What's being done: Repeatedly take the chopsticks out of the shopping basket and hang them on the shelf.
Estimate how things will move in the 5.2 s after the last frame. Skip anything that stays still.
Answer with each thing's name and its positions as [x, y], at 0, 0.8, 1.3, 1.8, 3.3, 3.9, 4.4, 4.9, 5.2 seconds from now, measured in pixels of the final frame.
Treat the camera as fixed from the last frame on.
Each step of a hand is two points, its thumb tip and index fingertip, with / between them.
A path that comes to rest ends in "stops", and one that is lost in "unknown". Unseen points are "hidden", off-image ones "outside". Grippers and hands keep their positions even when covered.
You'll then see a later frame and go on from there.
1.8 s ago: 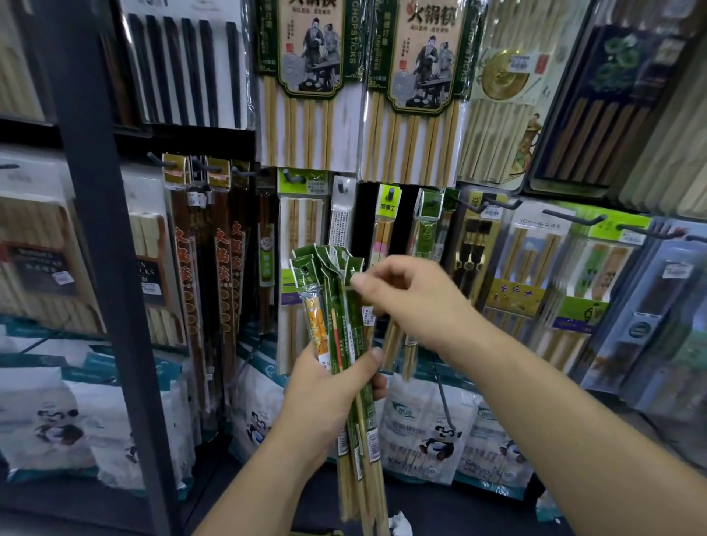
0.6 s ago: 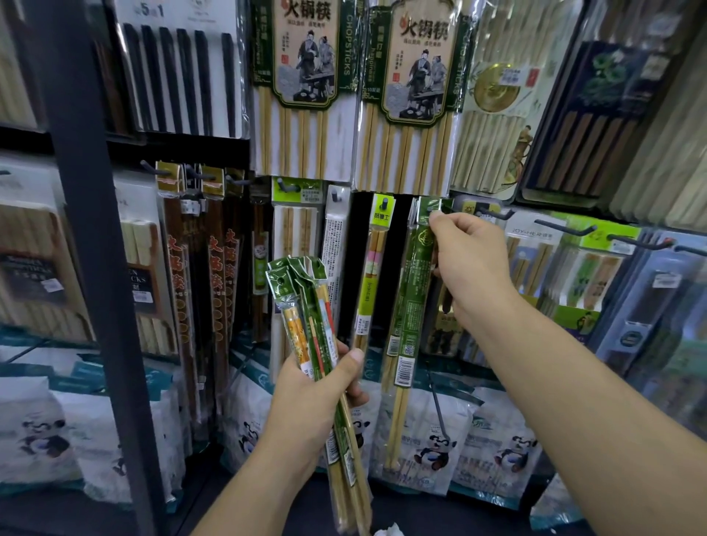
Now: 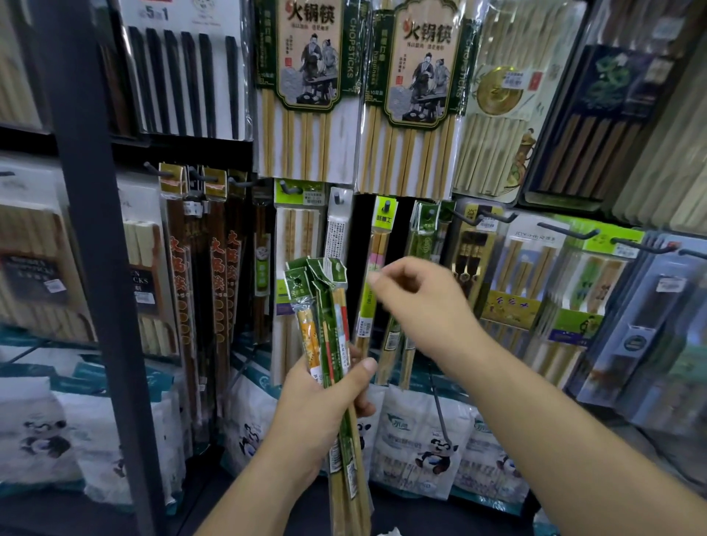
bunch of green-topped chopstick packs: [337, 392] [327, 382] [329, 378] [327, 379] [342, 353] [348, 360] [355, 365] [345, 353] [351, 358]
red-label chopstick pack: [350, 387] [400, 339] [408, 326] [417, 306] [402, 302] stops
blue-label chopstick pack: hidden [332, 371] [337, 373] [336, 374] [420, 335] [423, 305] [415, 297] hidden hidden
green chopstick pack: hidden hidden hidden hidden hidden [363, 368] [376, 373] [429, 339] [428, 345]
left hand: [368, 365]/[359, 359] [351, 352]/[346, 353] [356, 355]/[354, 361] [356, 351]/[352, 361] [373, 290]/[356, 331] [369, 301]/[370, 318] [387, 313]/[393, 313] [360, 298]/[368, 314] [371, 300]/[374, 319]
right hand: [368, 272]/[369, 284] [410, 242]/[406, 251] [435, 219]/[420, 245] [437, 231]/[438, 256] [427, 222]/[422, 258] [427, 245]/[437, 271] [378, 273]/[375, 282] [435, 225]/[430, 236] [442, 219]/[436, 255]

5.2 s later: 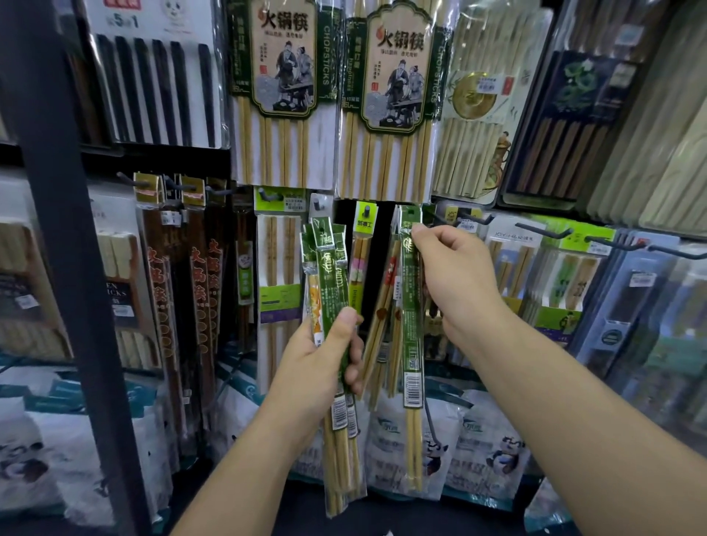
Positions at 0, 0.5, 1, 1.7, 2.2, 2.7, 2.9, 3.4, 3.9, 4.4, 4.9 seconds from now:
green chopstick pack: [412, 348] [393, 306] [394, 323] hidden hidden hidden hidden hidden hidden hidden hidden
green chopstick pack: hidden hidden [353, 368] [397, 346] [400, 319] hidden hidden hidden hidden hidden hidden
green chopstick pack: hidden hidden hidden [339, 374] [358, 364] [385, 334] [407, 353] [414, 343] [401, 317] [396, 316] hidden
blue-label chopstick pack: hidden hidden hidden hidden hidden [339, 320] [342, 321] [340, 318] [343, 323] [370, 344] [398, 336]
left hand: [353, 306]/[357, 325] [340, 305]/[348, 324] [361, 310]/[368, 321] [340, 303]/[338, 327] [358, 314]/[363, 315] [340, 309]/[354, 321] [345, 306]/[357, 321] [343, 309]/[356, 321] [344, 312]/[357, 321] [367, 330]/[377, 325] [355, 327]/[371, 324]
right hand: [422, 223]/[417, 259] [408, 238]/[412, 256] [359, 257]/[367, 286] [414, 229]/[413, 256] [371, 251]/[371, 270] [411, 237]/[408, 262] [415, 231]/[424, 270] [417, 222]/[441, 263] [411, 221]/[427, 262] [379, 245]/[379, 271] [413, 223]/[420, 263]

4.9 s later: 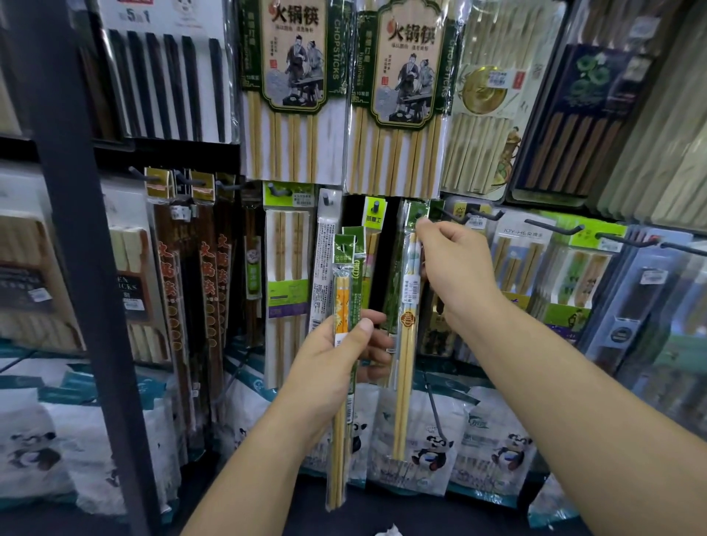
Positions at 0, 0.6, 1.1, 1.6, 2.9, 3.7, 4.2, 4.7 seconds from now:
bunch of green-topped chopstick packs: [342, 368] [339, 374] [340, 380] [339, 378] [404, 326] [401, 292] [406, 300] [403, 300]
blue-label chopstick pack: [407, 332] [389, 299] [406, 309] hidden hidden hidden hidden hidden
green chopstick pack: [352, 359] [353, 349] [385, 328] [392, 322] hidden hidden hidden hidden
left hand: [364, 322]/[379, 319] [357, 319]/[357, 311] [357, 316]/[377, 331] [355, 316]/[368, 332] [410, 283]/[420, 293] [406, 275]/[384, 255] [415, 257]/[389, 251] [413, 230]/[397, 220]
right hand: [422, 218]/[429, 259] [400, 231]/[400, 266] [423, 218]/[413, 244] [427, 209]/[429, 246] [430, 214]/[423, 246] [419, 265]/[418, 269] [414, 264]/[386, 271] [420, 245]/[405, 235]

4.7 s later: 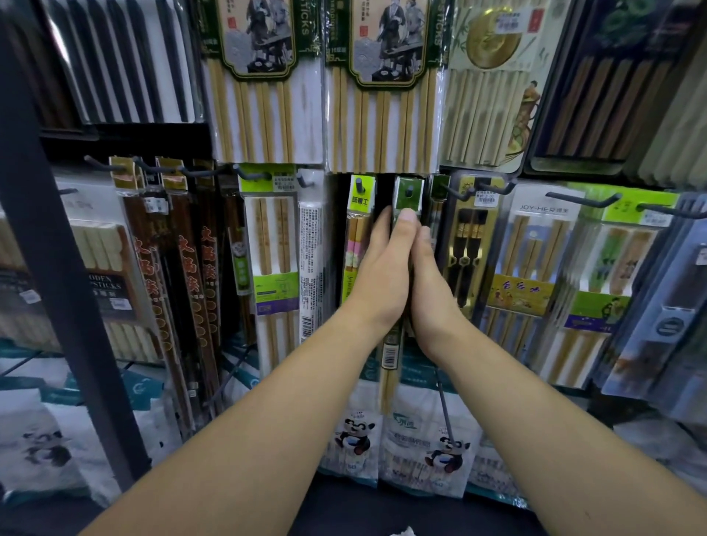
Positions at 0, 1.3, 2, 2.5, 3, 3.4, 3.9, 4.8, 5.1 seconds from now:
left hand: [407, 210]/[393, 201] [371, 425]/[359, 403] outside outside outside outside outside outside outside
right hand: [418, 228]/[404, 218] [421, 454]/[416, 462] outside outside outside outside outside outside outside

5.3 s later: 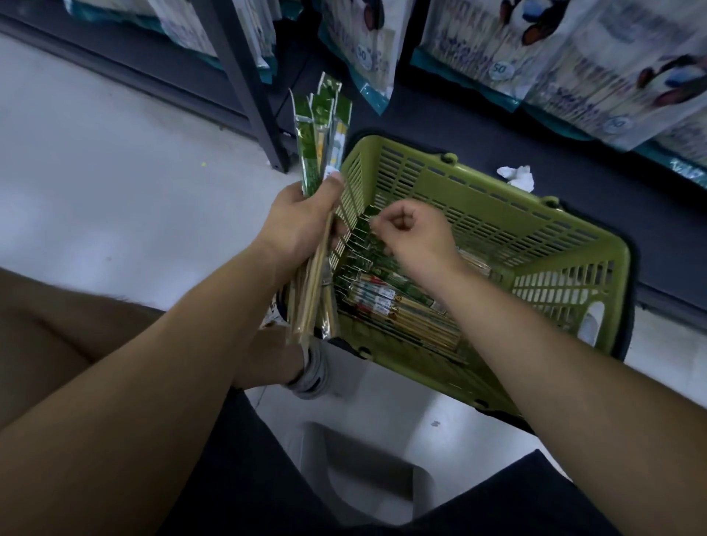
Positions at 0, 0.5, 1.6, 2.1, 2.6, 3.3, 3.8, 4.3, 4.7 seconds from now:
bunch of green-topped chopstick packs: [316, 210] [309, 214] [349, 218] [324, 204] [315, 224] [317, 225] [355, 228] [513, 129] outside
blue-label chopstick packs: hidden [405, 314] [387, 213] [342, 205] [332, 224] [333, 229] [371, 229] hidden hidden
green chopstick pack: hidden hidden hidden hidden hidden [408, 331] [448, 241] [581, 168] hidden
red-label chopstick pack: hidden hidden hidden hidden hidden [397, 318] [447, 214] [586, 110] outside
left hand: [337, 172]/[336, 202] [336, 190]/[326, 209] [382, 194]/[383, 201] [357, 185]/[347, 190] [344, 204]/[332, 213] [348, 207]/[324, 214] [388, 202]/[372, 203] [585, 61]/[561, 72] unknown
right hand: [371, 222]/[373, 224] [392, 327]/[395, 302] [376, 220]/[391, 228] [389, 220]/[398, 236] [395, 340]/[398, 326] [391, 332]/[404, 335] [429, 231]/[442, 247] [562, 90]/[592, 32] unknown

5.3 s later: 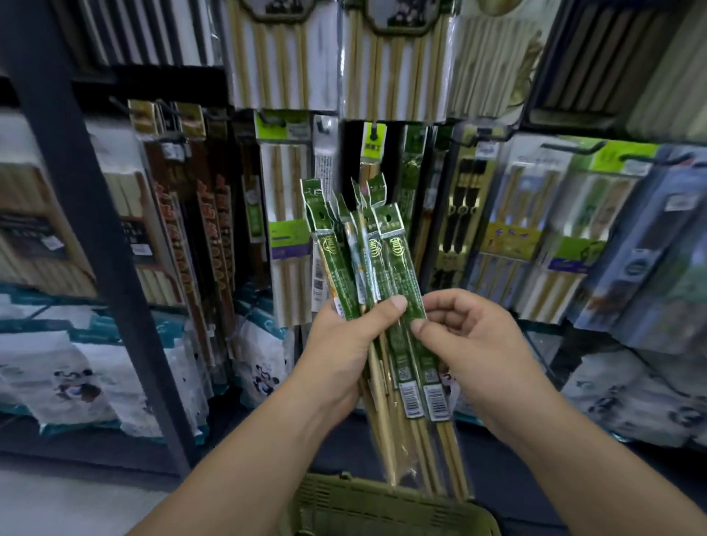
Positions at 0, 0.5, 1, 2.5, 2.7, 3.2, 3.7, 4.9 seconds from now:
bunch of green-topped chopstick packs: [370, 337] [370, 312] [347, 297] [345, 307] [347, 305] [334, 309] stops
green chopstick pack: [421, 348] [409, 321] [413, 265] [396, 226] [396, 226] [396, 226] [396, 226] hidden
red-label chopstick pack: [377, 359] [388, 301] [371, 291] [378, 295] [379, 293] [408, 263] [409, 254] [399, 232]
green chopstick pack: [400, 354] [384, 328] [366, 318] [367, 323] [368, 321] [355, 319] [353, 320] [363, 326]
left hand: [403, 307]/[388, 293] [402, 290]/[379, 273] [378, 281]/[362, 265] [382, 296]/[366, 268] [383, 293]/[367, 265] [363, 278]/[345, 258] [358, 281]/[343, 261] [373, 289]/[359, 265]
right hand: [408, 323]/[413, 305] [406, 269]/[412, 268] [432, 152]/[416, 166] [375, 207]/[376, 208] [380, 196]/[377, 206] [420, 144]/[411, 154] [426, 136]/[410, 155] [358, 207]/[362, 223]

